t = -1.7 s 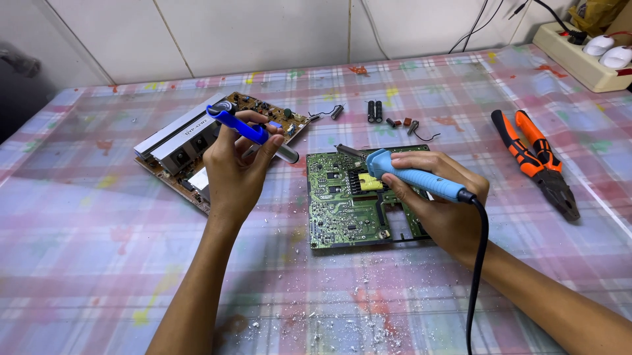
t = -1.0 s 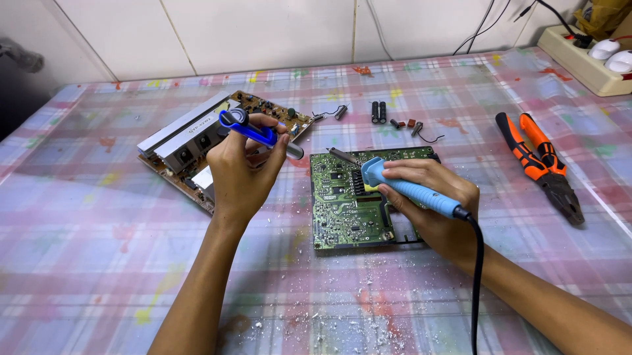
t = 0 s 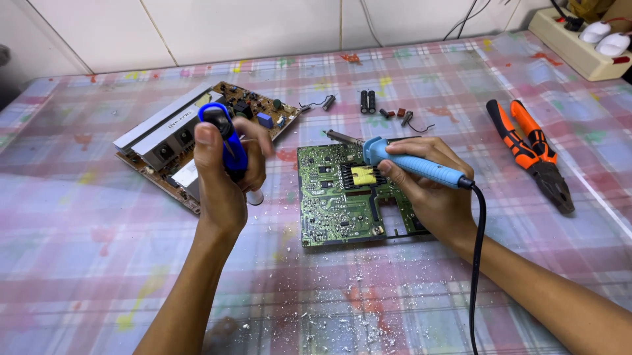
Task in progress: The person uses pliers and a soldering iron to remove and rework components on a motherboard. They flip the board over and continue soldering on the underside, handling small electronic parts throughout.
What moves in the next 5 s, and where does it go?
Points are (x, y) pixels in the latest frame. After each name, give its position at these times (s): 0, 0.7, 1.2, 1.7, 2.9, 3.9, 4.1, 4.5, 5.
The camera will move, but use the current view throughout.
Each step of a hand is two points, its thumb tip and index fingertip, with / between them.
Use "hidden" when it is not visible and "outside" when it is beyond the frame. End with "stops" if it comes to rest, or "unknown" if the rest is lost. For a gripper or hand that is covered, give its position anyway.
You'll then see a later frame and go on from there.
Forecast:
blue and silver desoldering pump: (234, 155) (282, 134) (257, 130) (265, 135) (275, 137) stops
light blue soldering iron: (397, 159) (440, 135) (417, 167) (410, 171) (418, 166) (421, 161) (420, 161) (418, 163) (423, 158)
left hand: (197, 130)/(262, 153) (300, 149)/(289, 108) (279, 134)/(254, 113) (288, 140)/(264, 118) (300, 147)/(278, 120) (302, 147)/(280, 123) (301, 147)/(279, 125) (298, 147)/(277, 126) (299, 146)/(274, 126)
right hand: (384, 162)/(388, 152) (419, 138)/(426, 124) (402, 165)/(405, 156) (396, 169)/(399, 159) (409, 160)/(414, 162) (415, 149)/(419, 159) (415, 149)/(420, 160) (410, 152)/(414, 158) (418, 145)/(420, 154)

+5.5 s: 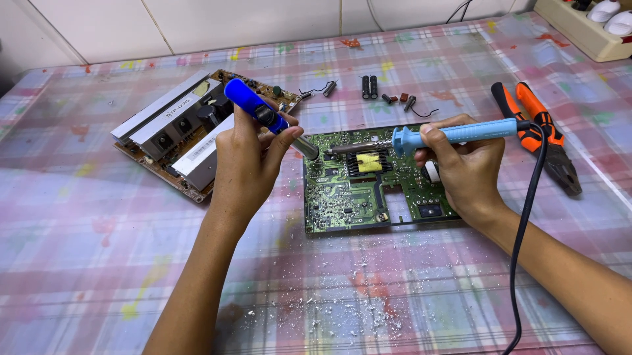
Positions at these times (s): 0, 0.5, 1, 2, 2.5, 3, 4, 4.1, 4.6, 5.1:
blue and silver desoldering pump: (274, 120) (271, 119) (270, 117) (277, 119) (298, 104) (264, 106) (224, 129) (232, 115) (275, 117) (274, 115)
left hand: (300, 127)/(274, 108) (298, 126)/(270, 108) (295, 121)/(269, 104) (299, 125)/(276, 107) (319, 111)/(300, 96) (292, 108)/(263, 95) (216, 118)/(200, 118) (243, 108)/(231, 102) (296, 121)/(278, 103) (295, 120)/(276, 102)

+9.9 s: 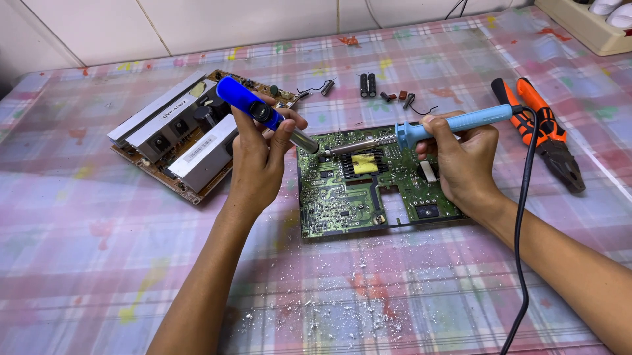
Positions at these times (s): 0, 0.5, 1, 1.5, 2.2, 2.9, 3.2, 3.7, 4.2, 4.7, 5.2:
blue and silver desoldering pump: (271, 117) (278, 114) (243, 110) (264, 116) (258, 116) (243, 109) (239, 105) (261, 116) (262, 115) (260, 115) (194, 111)
light blue soldering iron: (422, 131) (423, 132) (425, 128) (420, 132) (427, 127) (421, 131) (407, 137) (401, 148) (397, 172) (395, 181) (396, 184)
left hand: (289, 119)/(271, 103) (296, 117)/(283, 103) (263, 110)/(247, 94) (284, 120)/(267, 102) (279, 119)/(261, 102) (267, 110)/(246, 92) (266, 108)/(241, 89) (284, 122)/(265, 104) (285, 120)/(265, 103) (284, 119)/(264, 101) (208, 90)/(208, 99)
right hand: (423, 118)/(426, 126) (424, 120)/(426, 126) (427, 116)/(429, 121) (422, 120)/(425, 125) (429, 115)/(430, 119) (417, 118)/(419, 119) (402, 125)/(404, 125) (394, 139)/(395, 136) (383, 166)/(387, 163) (383, 179)/(386, 179) (385, 179)/(389, 180)

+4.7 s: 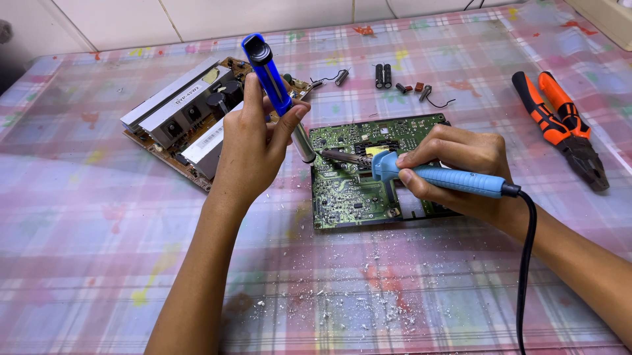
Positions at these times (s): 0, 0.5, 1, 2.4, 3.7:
blue and silver desoldering pump: (279, 100) (213, 92) (215, 112) (278, 97) (273, 97)
light blue soldering iron: (415, 172) (416, 175) (404, 193) (423, 163) (423, 164)
left hand: (303, 104)/(283, 85) (228, 71)/(228, 81) (170, 63)/(221, 118) (301, 101)/(281, 83) (293, 101)/(278, 84)
right hand: (402, 170)/(405, 169) (404, 169)/(409, 171) (392, 194)/(399, 192) (414, 152)/(412, 152) (416, 152)/(419, 159)

